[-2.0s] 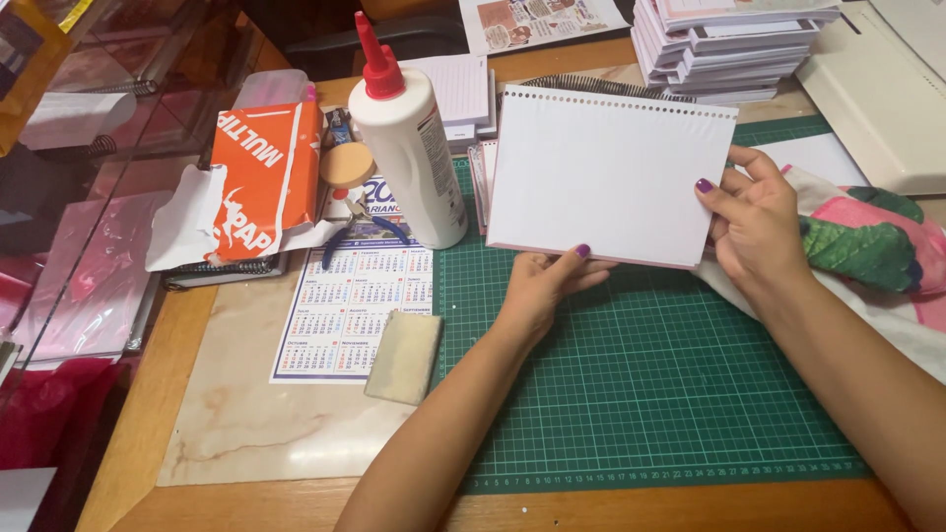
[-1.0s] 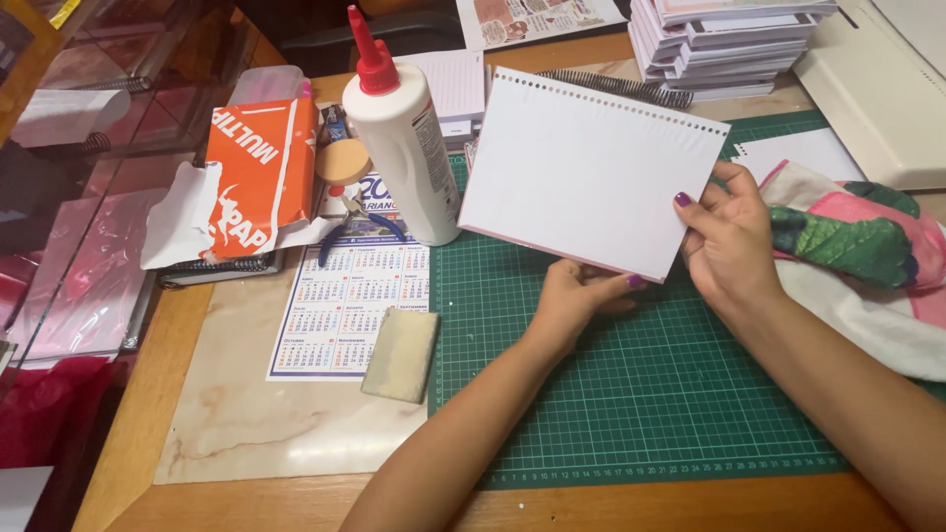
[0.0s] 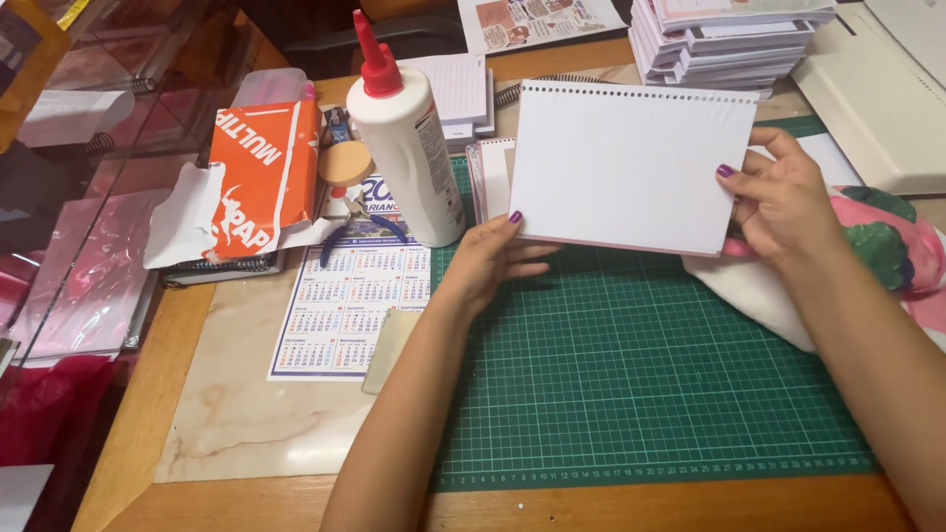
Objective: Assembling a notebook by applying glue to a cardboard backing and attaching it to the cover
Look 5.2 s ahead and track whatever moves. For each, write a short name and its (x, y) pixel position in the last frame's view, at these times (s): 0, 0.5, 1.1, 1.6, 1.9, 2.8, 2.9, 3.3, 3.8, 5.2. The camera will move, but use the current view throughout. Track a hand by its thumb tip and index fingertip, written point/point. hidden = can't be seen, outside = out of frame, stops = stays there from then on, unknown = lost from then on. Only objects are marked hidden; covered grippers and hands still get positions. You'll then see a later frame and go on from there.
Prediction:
white punched notebook cover with pink edge: (631, 167) (607, 236) (623, 264) (610, 190) (582, 155) (534, 51) (509, 42) (427, 72) (432, 93) (432, 93)
pink, white and green cloth: (869, 259) (869, 259) (869, 259) (869, 259) (869, 259) (869, 259) (869, 259) (869, 259) (869, 259) (928, 179)
left hand: (520, 218)/(540, 221) (502, 204)/(510, 207) (506, 216)/(525, 221) (492, 207)/(516, 199) (488, 206)/(501, 185) (541, 229)/(558, 234) (542, 232)/(560, 237) (540, 236)/(556, 243) (539, 233)/(555, 241) (562, 234)/(572, 229)
right hand: (721, 178)/(742, 143) (693, 211)/(691, 178) (697, 190)/(692, 195) (740, 144)/(690, 153) (632, 238)/(624, 190) (564, 117)/(563, 97) (536, 105)/(534, 88) (461, 116)/(465, 106) (478, 111)/(485, 109) (869, 243)/(846, 204)

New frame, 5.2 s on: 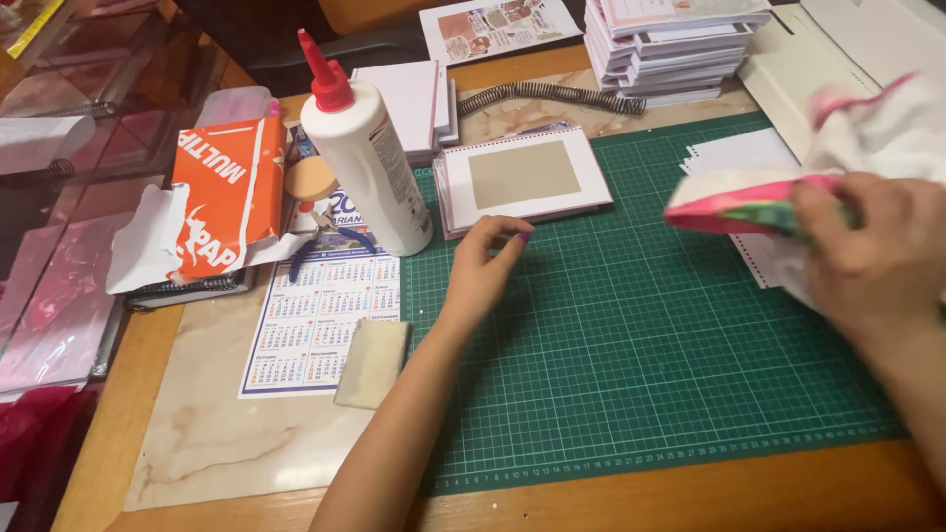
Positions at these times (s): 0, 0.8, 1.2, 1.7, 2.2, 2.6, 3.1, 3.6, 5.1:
pink, white and green cloth: (843, 170) (754, 273) (771, 259) (758, 250) (723, 274) (693, 295) (650, 270) (619, 286) (661, 282)
left hand: (522, 237)/(531, 232) (552, 277)/(560, 270) (560, 291)/(562, 273) (508, 243)/(512, 227) (475, 211)/(481, 198) (453, 224)/(460, 210) (435, 406)/(425, 372) (450, 426)/(411, 344) (470, 385)/(453, 322)
right hand: (811, 232)/(787, 196) (670, 355)/(641, 350) (710, 348)/(676, 340) (810, 256)/(773, 229) unknown

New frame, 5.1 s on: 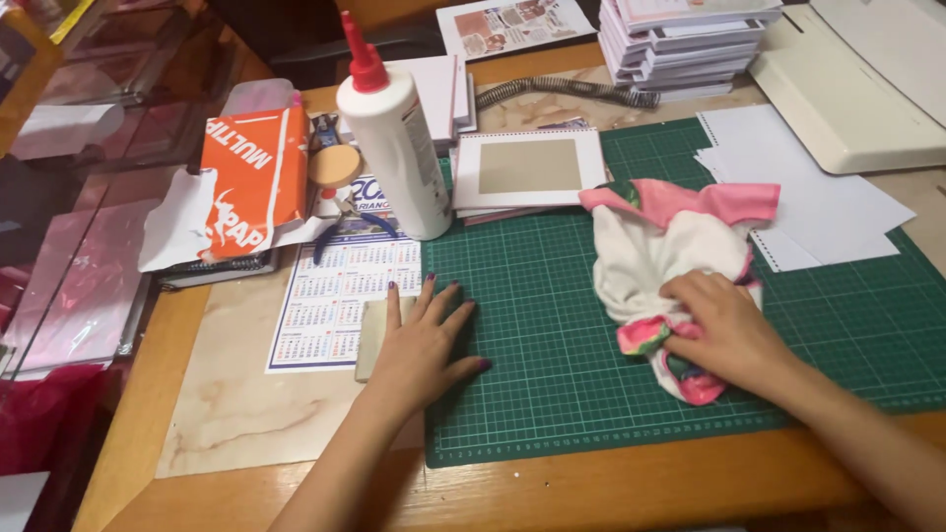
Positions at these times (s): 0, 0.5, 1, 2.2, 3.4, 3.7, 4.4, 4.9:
pink, white and green cloth: (673, 266) hidden hidden outside stops
stack of white punched sheets: (791, 189) (791, 189) (802, 157) (729, 175) (734, 165) (757, 142) (748, 172) (748, 183)
left hand: (487, 363)/(470, 304) (602, 297)/(595, 288) (861, 246)/(865, 209) (708, 220)/(701, 180) (704, 189)/(680, 161) (699, 165)/(661, 154) (696, 200)/(672, 145) (705, 175)/(653, 147)

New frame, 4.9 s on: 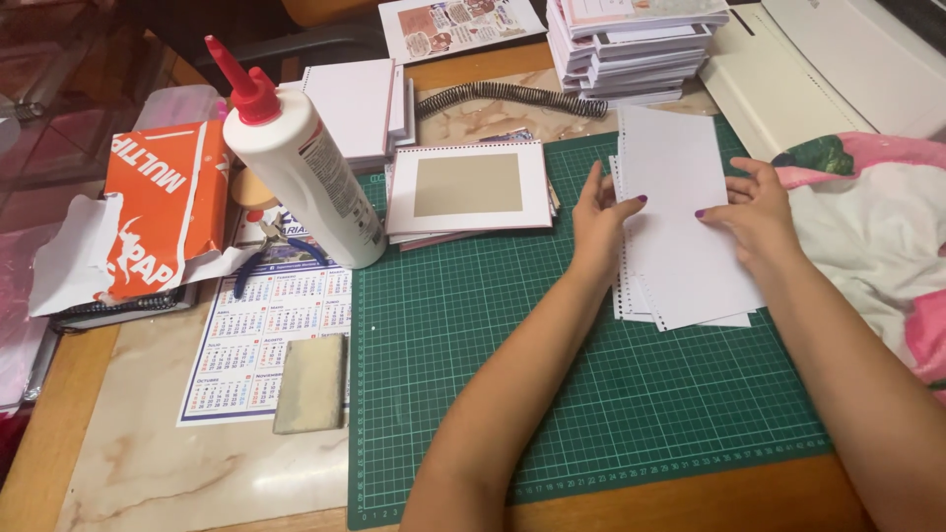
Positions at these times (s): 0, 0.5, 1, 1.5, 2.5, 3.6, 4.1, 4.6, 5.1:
stack of white punched sheets: (680, 216) (690, 206) (728, 92) (710, 144) (669, 182) (662, 171) (660, 176) (657, 185) (657, 185)
left hand: (643, 199)/(594, 164) (634, 207)/(595, 147) (665, 130)/(650, 79) (685, 147)/(670, 116) (707, 256)/(686, 208) (672, 219)/(669, 224) (684, 236)/(682, 234) (555, 232)/(550, 193) (510, 210)/(521, 187)
right hand: (699, 215)/(734, 161) (722, 182)/(736, 158) (784, 65)/(818, 10) (738, 118)/(746, 90) (707, 196)/(717, 157) (727, 166)/(721, 154) (757, 121)/(738, 132) (613, 199)/(606, 185) (580, 187)/(565, 203)

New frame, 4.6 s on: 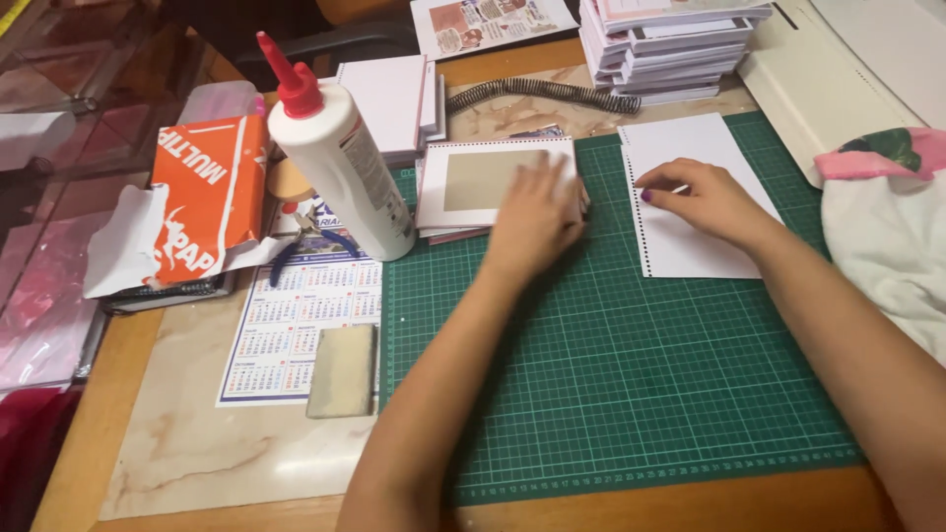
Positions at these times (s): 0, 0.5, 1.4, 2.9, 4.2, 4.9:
punched cover with exposed grey cardboard: (497, 180) (505, 172) (551, 325) (554, 340) stops
left hand: (584, 228)/(581, 188) (539, 205)/(551, 182) (520, 402)/(519, 337) (491, 373)/(484, 314) stops
right hand: (645, 195)/(638, 181) (612, 183)/(596, 199) (636, 314)/(629, 273) (615, 345)/(586, 304) (615, 346)/(587, 305) (658, 294)/(653, 249)

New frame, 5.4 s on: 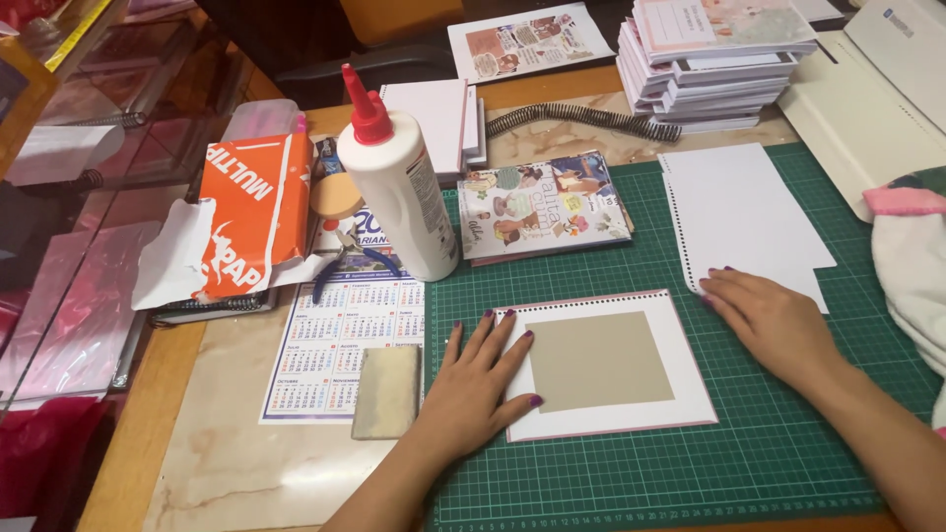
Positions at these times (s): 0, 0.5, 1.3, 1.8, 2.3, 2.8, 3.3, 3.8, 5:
single white punched sheet: (751, 259) (755, 248) (614, 341) (602, 358) stops
left hand: (538, 398)/(529, 335) (537, 399)/(528, 335) (483, 349)/(488, 320) (521, 379)/(515, 336) (514, 372)/(507, 330) stops
right hand: (711, 305)/(701, 284) (741, 281)/(729, 270) (694, 294)/(696, 281) (679, 327)/(668, 291) (664, 368)/(636, 319) (664, 369)/(636, 320) (687, 379)/(656, 324) (691, 382)/(658, 325) (695, 385)/(662, 325)

